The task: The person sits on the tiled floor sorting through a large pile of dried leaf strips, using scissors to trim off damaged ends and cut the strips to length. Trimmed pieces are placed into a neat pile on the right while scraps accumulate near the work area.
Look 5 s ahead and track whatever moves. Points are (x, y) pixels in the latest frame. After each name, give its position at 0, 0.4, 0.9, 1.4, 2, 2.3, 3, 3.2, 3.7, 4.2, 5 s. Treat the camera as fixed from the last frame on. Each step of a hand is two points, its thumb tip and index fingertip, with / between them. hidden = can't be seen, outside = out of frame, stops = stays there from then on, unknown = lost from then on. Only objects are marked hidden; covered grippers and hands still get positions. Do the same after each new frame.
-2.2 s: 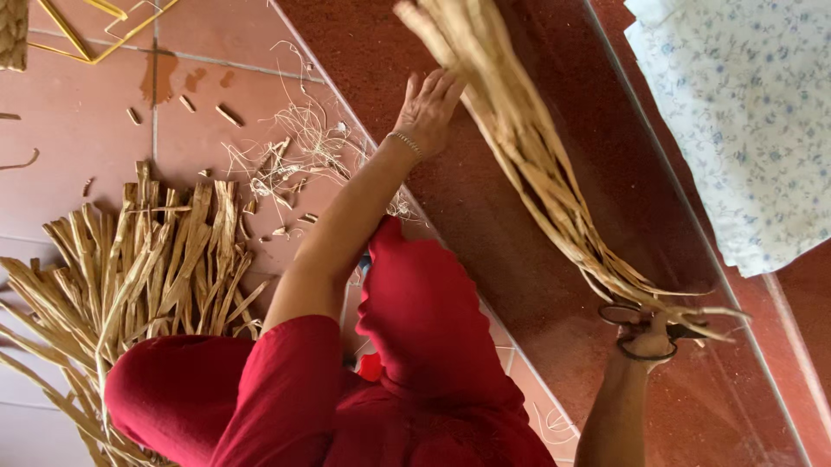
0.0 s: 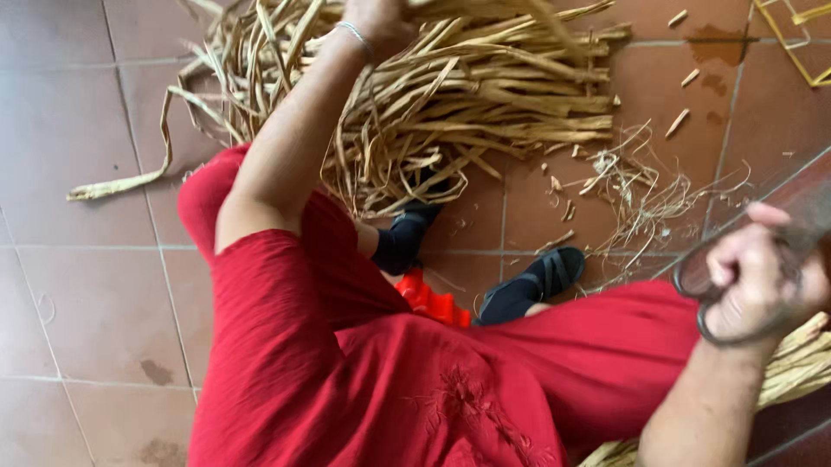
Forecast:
large metal scissors: (766, 253) (700, 203) (708, 246) (707, 213) (718, 201) (725, 209) (704, 232) (702, 209) (662, 208) (616, 217) (611, 204)
bunch of long dried leaf strips: hidden hidden hidden hidden hidden hidden (516, 179) (577, 178) (585, 190) (568, 169) (562, 186)
loose heap of dried leaf strips: (415, 78) (407, 92) (408, 71) (415, 60) (394, 88) (398, 83) (383, 42) stops
left hand: (421, 17)/(419, 1) (456, 179)/(455, 111) (343, 55)/outside outside (377, 167)/(384, 116) (367, 134)/(364, 113) (565, 185)/(563, 165) (614, 181)/(621, 170) (616, 184)/(623, 172) (609, 133)/(614, 127) (603, 156)/(600, 155)
right hand: (752, 240)/(751, 225) (666, 195)/(667, 191) (676, 236)/(682, 224) (670, 202)/(682, 190) (694, 180)/(696, 178) (716, 183)/(709, 183) (694, 207)/(682, 200) (672, 200)/(664, 207) (619, 199)/(632, 190) (610, 202)/(626, 164) (614, 199)/(603, 192)

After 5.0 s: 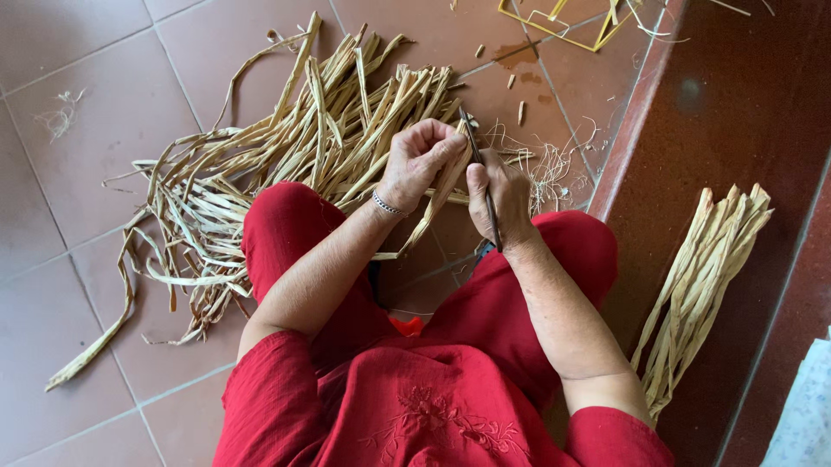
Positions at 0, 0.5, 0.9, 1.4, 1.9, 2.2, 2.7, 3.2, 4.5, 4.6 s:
large metal scissors: (479, 169) (569, 167) (570, 175) (571, 150) (519, 147) (490, 146) (479, 161) (481, 159) (590, 169) (593, 162)
bunch of long dried leaf strips: (444, 175) (402, 167) (387, 180) (435, 171) (462, 154) (433, 140) (433, 142) (438, 150) (448, 183) (447, 172)
left hand: (456, 139)/(457, 142) (439, 137)/(428, 133) (397, 181)/(394, 181) (459, 169)/(444, 168) (481, 153)/(480, 140) (455, 116)/(454, 116) (454, 120)/(452, 123) (461, 134)/(457, 137) (467, 181)/(464, 171) (470, 167)/(469, 160)
right hand: (473, 161)/(474, 165) (607, 144)/(549, 151) (601, 152)/(547, 161) (546, 134)/(560, 131) (492, 145)/(492, 145) (467, 143)/(471, 133) (468, 150)/(470, 151) (473, 149)/(478, 157) (614, 147)/(572, 158) (581, 139)/(568, 150)

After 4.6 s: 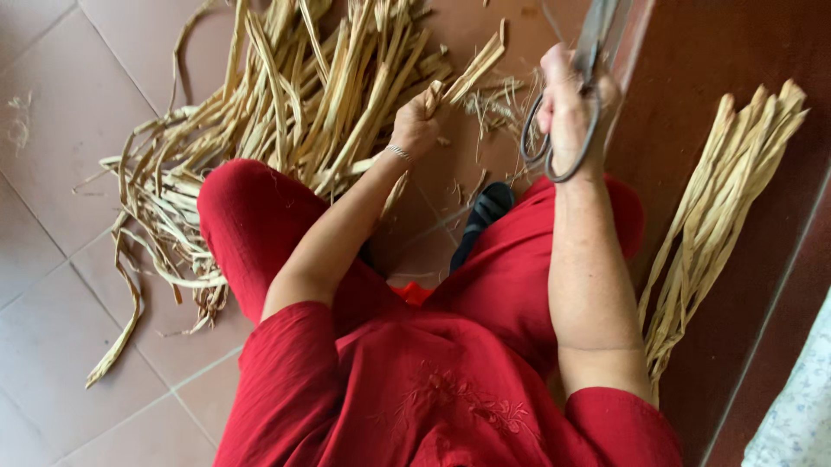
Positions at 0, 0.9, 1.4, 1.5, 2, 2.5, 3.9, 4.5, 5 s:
large metal scissors: (582, 80) (474, 69) (448, 79) (439, 93) (442, 95) (436, 94) (505, 60) (498, 47) (481, 54)
bunch of long dried leaf strips: (426, 117) (407, 86) (392, 78) (391, 82) (391, 91) (389, 104) (381, 101) (414, 96) (405, 75)
left hand: (450, 107)/(448, 99) (425, 61)/(430, 63) (408, 48)/(404, 47) (404, 46)/(400, 46) (405, 50)/(408, 66) (408, 67)/(415, 77) (402, 86)/(384, 99) (433, 112)/(422, 99) (431, 73)/(426, 56)
right hand: (564, 54)/(552, 70) (444, 79)/(451, 85) (429, 73)/(429, 67) (421, 79)/(422, 69) (427, 84)/(437, 94) (425, 85)/(426, 95) (482, 38)/(474, 58) (463, 48)/(469, 29) (436, 71)/(450, 49)

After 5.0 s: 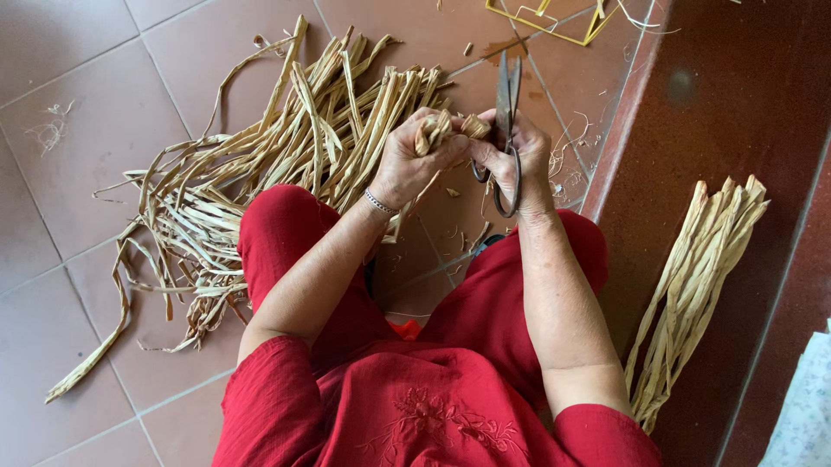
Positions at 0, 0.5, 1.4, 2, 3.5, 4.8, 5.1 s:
large metal scissors: (504, 132) (477, 135) (462, 150) (460, 148) (500, 136) (484, 111) (488, 128)
bunch of long dried leaf strips: (439, 140) (411, 145) (414, 146) (409, 151) (305, 162) (437, 173) (413, 141)
left hand: (462, 142)/(459, 128) (428, 95)/(428, 103) (434, 108)/(437, 122) (436, 120)/(435, 131) (308, 106)/(298, 105) (444, 197)/(438, 193) (420, 107)/(423, 97)
right hand: (464, 141)/(478, 125) (458, 135)/(462, 127) (453, 145)/(459, 151) (453, 143)/(459, 156) (514, 115)/(479, 143) (456, 113)/(463, 113) (457, 144)/(453, 136)

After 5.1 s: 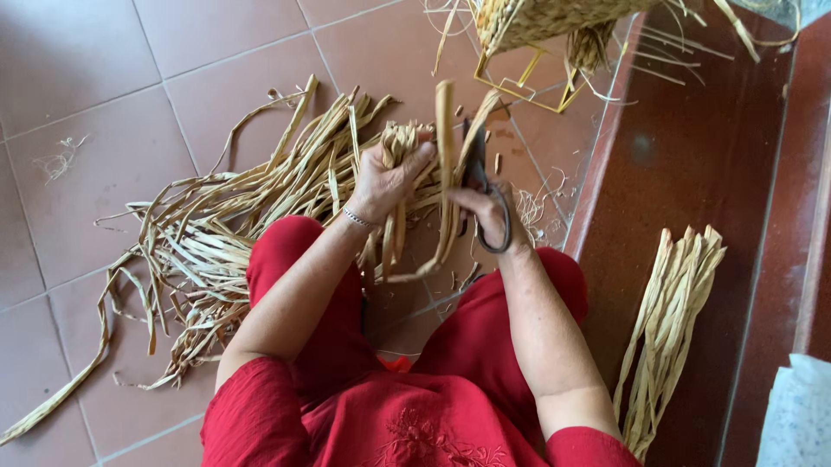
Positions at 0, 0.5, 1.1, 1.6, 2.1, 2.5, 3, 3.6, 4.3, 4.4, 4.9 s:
large metal scissors: (480, 179) (462, 191) (468, 199) (471, 200) (480, 196) (497, 191) (516, 189) (478, 200) (468, 207) (465, 205) (479, 192)
bunch of long dried leaf strips: (413, 188) (413, 187) (418, 194) (426, 199) (424, 201) (445, 205) (426, 202) (422, 202) (420, 205) (419, 204) (416, 200)
left hand: (421, 159)/(423, 151) (429, 150)/(431, 142) (440, 169)/(434, 144) (448, 174)/(449, 178) (449, 181)/(453, 175) (466, 209)/(473, 194) (447, 176)/(448, 170) (441, 165)/(444, 163) (444, 166)/(445, 170) (445, 169)/(445, 177) (435, 153)/(436, 165)
right hand: (453, 191)/(449, 185) (432, 198)/(440, 196) (463, 190)/(449, 189) (469, 195)/(458, 197) (489, 182)/(463, 197) (473, 186)/(477, 169) (487, 178)/(489, 181) (466, 183)/(460, 177) (461, 193)/(462, 199) (460, 196)/(459, 198) (451, 197)/(455, 191)

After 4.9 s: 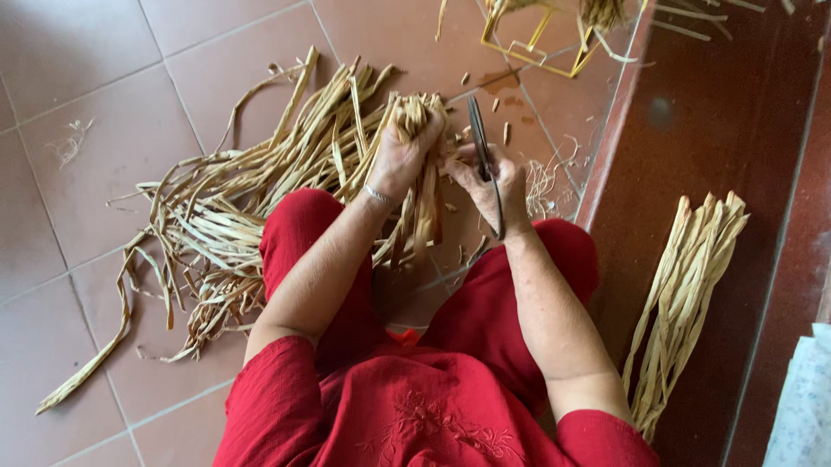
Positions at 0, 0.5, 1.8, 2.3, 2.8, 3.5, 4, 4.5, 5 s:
large metal scissors: (484, 158) (468, 165) hidden hidden (716, 251) (660, 247) (530, 197) (514, 188) (586, 188)
bunch of long dried leaf strips: (418, 169) (444, 184) (671, 101) (649, 40) (548, 158) (453, 206) (468, 130) (486, 144) (475, 137)
left hand: (437, 118)/(439, 131) (442, 138)/(442, 91) (313, 232)/(308, 210) (566, 270)/(585, 216) (369, 52)/(391, 64) (356, 32)/(353, 35) (462, 132)/(457, 71) (490, 144)/(488, 91) (486, 154)/(488, 136)
right hand: (455, 164)/(460, 159) (436, 177)/(445, 164) (773, 69)/(767, 74) outside (793, 210)/(783, 185) (678, 216)/(679, 220) (499, 216)/(533, 170) (501, 190)/(515, 164) (600, 186)/(580, 153)

